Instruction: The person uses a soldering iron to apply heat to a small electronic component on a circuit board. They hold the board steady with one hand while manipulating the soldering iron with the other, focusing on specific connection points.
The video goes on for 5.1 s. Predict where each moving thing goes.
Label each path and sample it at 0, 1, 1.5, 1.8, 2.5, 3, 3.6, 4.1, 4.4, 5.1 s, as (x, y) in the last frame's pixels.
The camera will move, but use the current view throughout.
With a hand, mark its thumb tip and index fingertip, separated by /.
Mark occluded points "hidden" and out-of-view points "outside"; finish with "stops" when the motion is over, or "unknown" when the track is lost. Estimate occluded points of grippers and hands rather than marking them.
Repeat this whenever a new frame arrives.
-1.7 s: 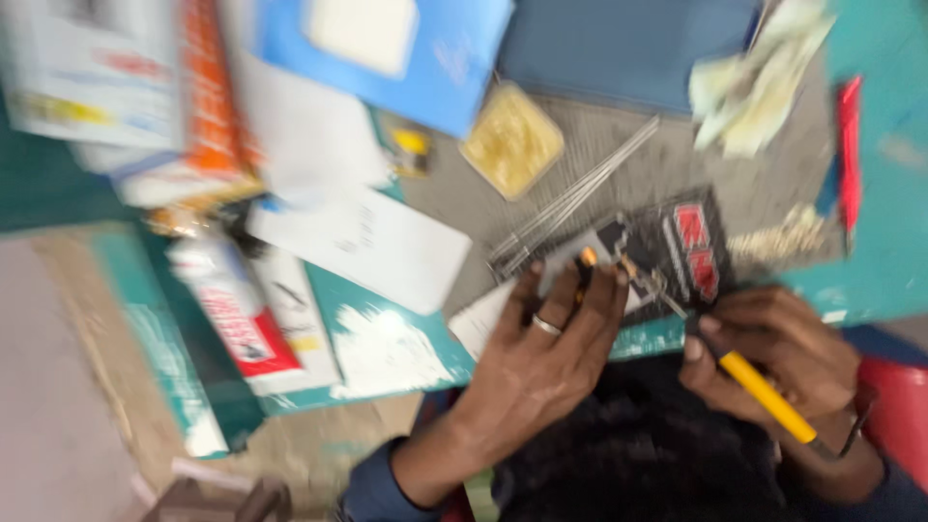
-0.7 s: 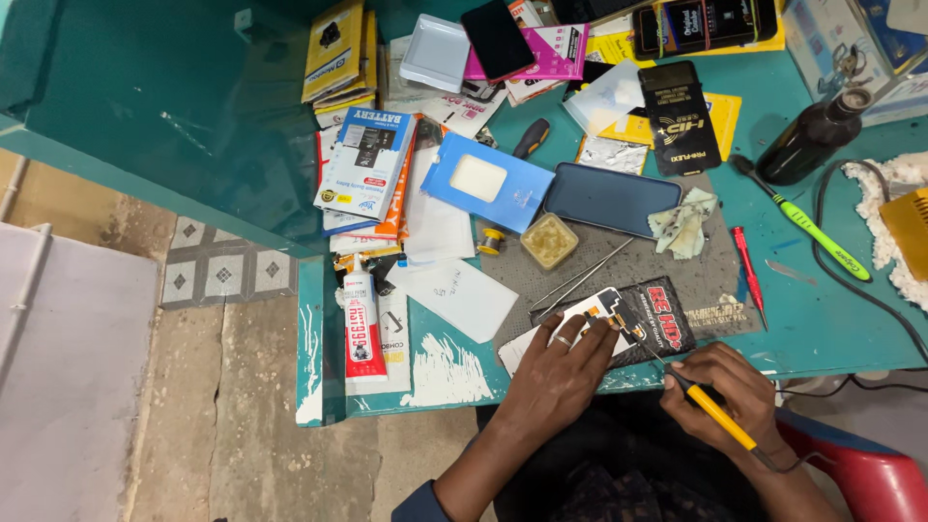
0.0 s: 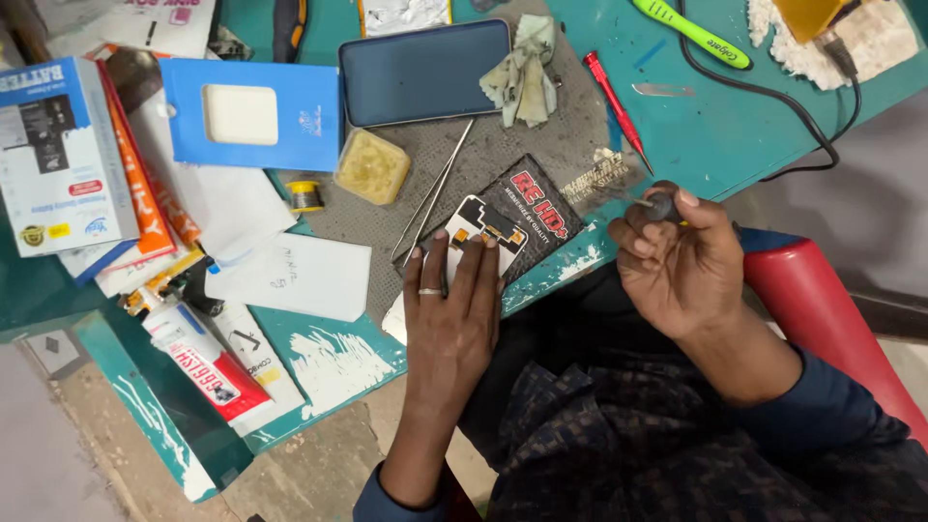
yellow-handled soldering iron: (670, 212) (669, 331) (687, 338) (685, 337) (675, 332) (680, 333) (674, 334) (678, 349) (675, 348) (651, 364)
left hand: (497, 282)/(487, 243) (520, 317)/(520, 263) (529, 317)/(528, 264) (532, 316)/(527, 265) (532, 315)/(525, 268) (532, 315)/(525, 268) (525, 318)/(524, 267) stops
right hand: (687, 198)/(663, 212) (626, 316)/(636, 303) (649, 318)/(655, 305) (647, 316)/(654, 306) (633, 314)/(651, 301) (639, 317)/(650, 303) (640, 320)/(649, 303) (644, 326)/(654, 313) (645, 326)/(653, 308) (621, 355)/(626, 327)

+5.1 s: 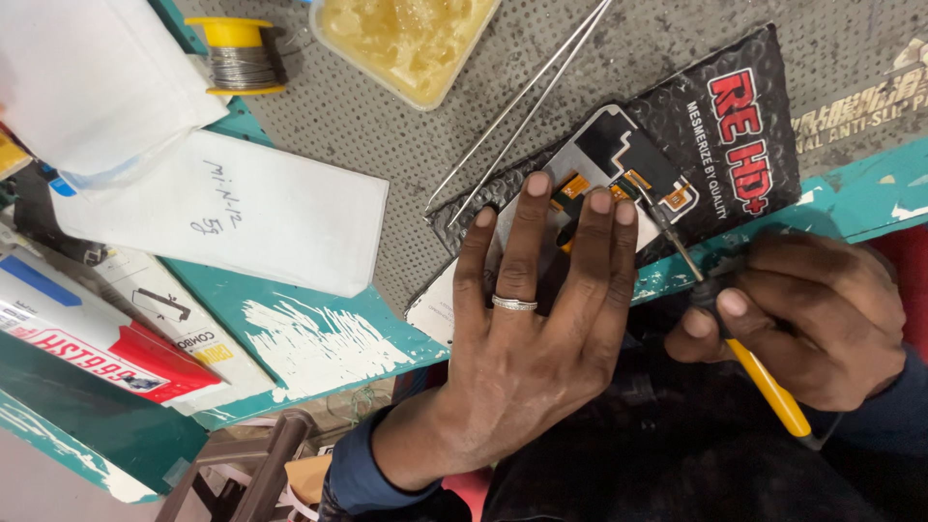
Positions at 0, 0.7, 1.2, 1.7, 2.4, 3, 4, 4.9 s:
yellow-handled soldering iron: (732, 342) (733, 340) (732, 338) (742, 347) (728, 328) (729, 325) (807, 354) (783, 353)
right hand: (687, 317)/(716, 294) (691, 313)/(723, 295) (692, 304)/(720, 294) (703, 308)/(732, 298) (691, 303)/(715, 289) (692, 297)/(711, 281) (752, 318)/(782, 313) (733, 322)/(742, 312)

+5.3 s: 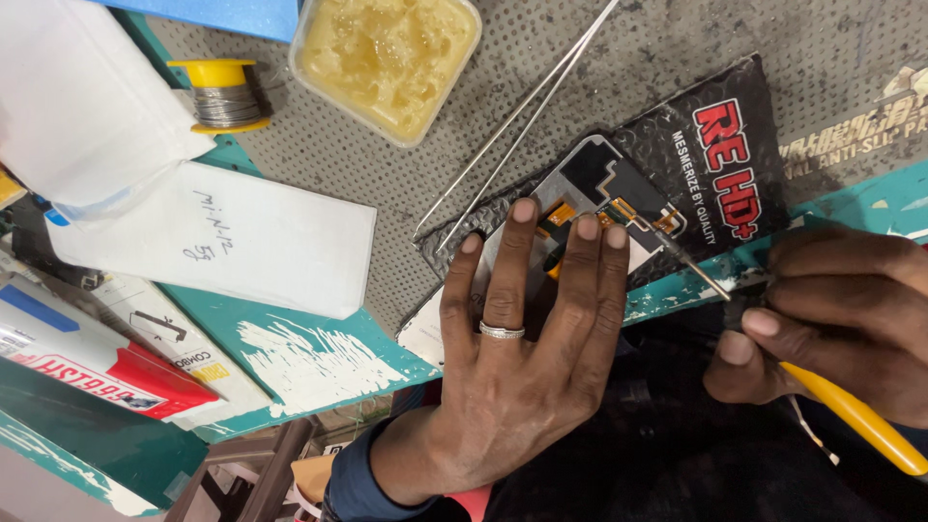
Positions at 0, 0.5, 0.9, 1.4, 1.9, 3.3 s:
right hand: (727, 332)/(736, 326) (730, 330)/(739, 321) (725, 325)/(725, 323) (729, 331)/(730, 322) (736, 326)/(740, 313) (722, 327)/(740, 294)

